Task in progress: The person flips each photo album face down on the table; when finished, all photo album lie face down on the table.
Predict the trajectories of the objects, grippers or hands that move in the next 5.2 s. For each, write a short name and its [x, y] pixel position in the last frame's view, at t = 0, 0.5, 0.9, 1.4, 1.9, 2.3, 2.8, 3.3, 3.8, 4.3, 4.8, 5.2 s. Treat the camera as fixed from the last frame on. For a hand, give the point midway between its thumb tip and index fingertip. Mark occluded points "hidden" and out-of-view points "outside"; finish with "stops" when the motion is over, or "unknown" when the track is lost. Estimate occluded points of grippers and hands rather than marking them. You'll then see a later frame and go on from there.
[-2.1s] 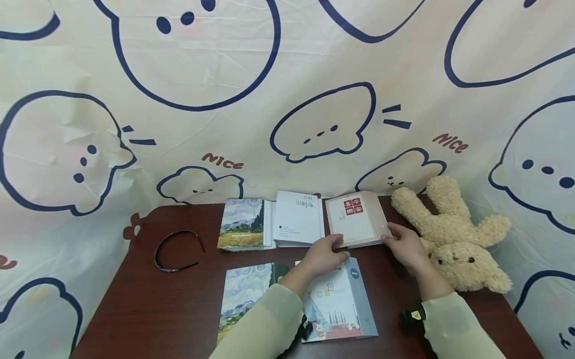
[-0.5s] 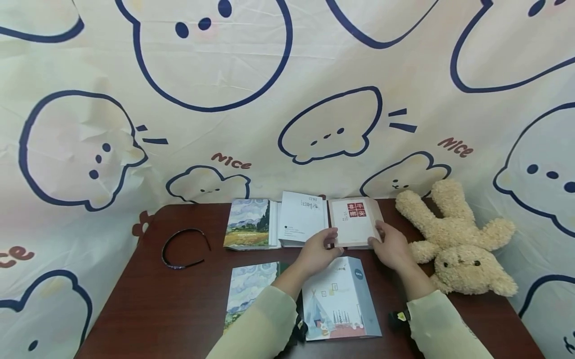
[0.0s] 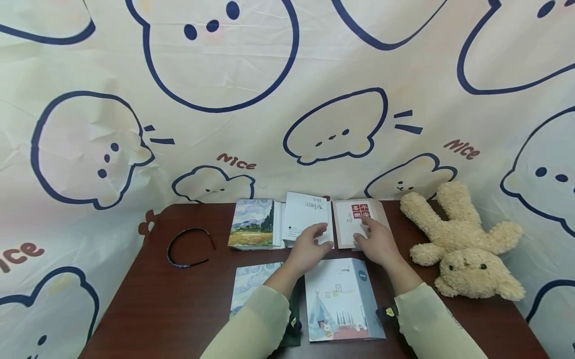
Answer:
white photo album: [308, 219] [308, 219] [308, 219] [308, 220] [307, 219] [307, 220] [305, 220] [303, 219] [299, 217] [295, 217] [290, 217] [285, 216]
left hand: [324, 233] [306, 225] [298, 223] [289, 223] [284, 225] [284, 229] [281, 229] [280, 229] [277, 225] [273, 223] [269, 223] [267, 222]
right hand: [353, 225] [334, 222] [322, 223] [309, 227] [304, 230] [304, 230] [304, 230] [301, 229] [298, 227] [295, 226] [289, 228] [286, 228]

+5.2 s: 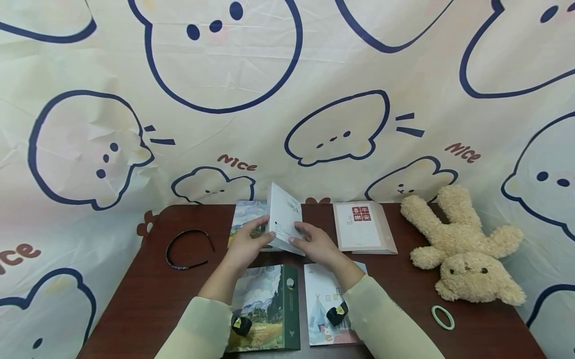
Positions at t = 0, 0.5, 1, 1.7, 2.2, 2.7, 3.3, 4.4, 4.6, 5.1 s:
white photo album: [286, 218] [282, 217] [280, 216] [285, 216] [293, 216] [301, 217] [306, 219] [311, 223] stops
left hand: [268, 224] [268, 221] [267, 218] [271, 217] [282, 221] [290, 228] [295, 238] stops
right hand: [286, 230] [283, 230] [280, 231] [285, 223] [294, 220] [303, 220] [313, 220] [328, 229] [329, 231] [326, 233]

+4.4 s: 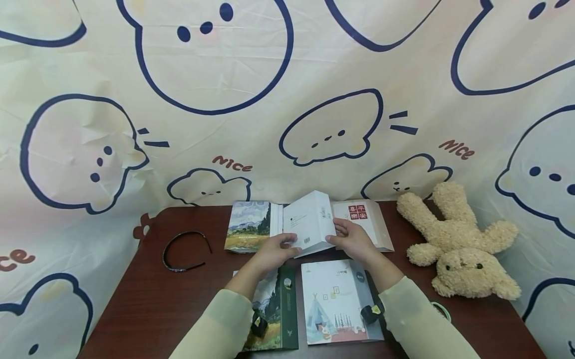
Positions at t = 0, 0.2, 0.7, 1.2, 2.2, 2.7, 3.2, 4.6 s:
left hand: [294, 243] [294, 243] [291, 241] [292, 241] [273, 237] [253, 235] [238, 236] [225, 237]
right hand: [324, 228] [325, 230] [322, 233] [322, 234] [312, 227] [294, 229] [275, 233] [251, 241]

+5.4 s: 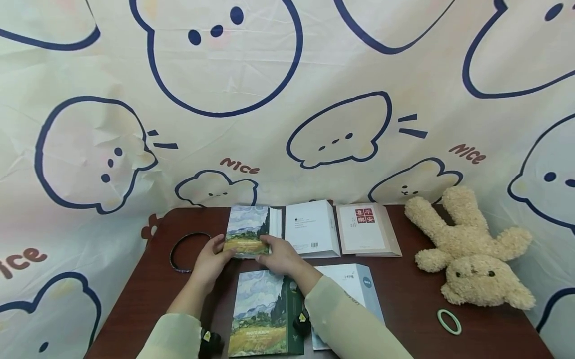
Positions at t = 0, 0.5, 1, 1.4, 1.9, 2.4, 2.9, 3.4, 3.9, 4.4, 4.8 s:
small landscape painting photo album: [251, 232] [247, 231] [243, 229] [241, 227] [240, 226] [240, 225] [243, 223] [246, 222] [253, 221] [261, 219] [265, 221]
left hand: [223, 241] [217, 238] [214, 235] [215, 233] [217, 231] [222, 229] [229, 228] [237, 227] [246, 228] [254, 240] [254, 243]
right hand: [252, 245] [251, 246] [247, 247] [245, 245] [242, 244] [238, 241] [237, 222] [239, 207] [248, 206] [258, 210] [266, 214]

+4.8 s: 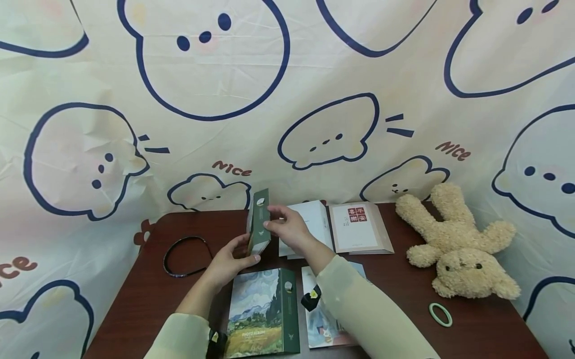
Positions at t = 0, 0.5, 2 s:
small landscape painting photo album: [259, 222] [257, 227] [249, 235]
left hand: [248, 245] [245, 248] [236, 248]
right hand: [259, 215] [265, 223] [264, 239]

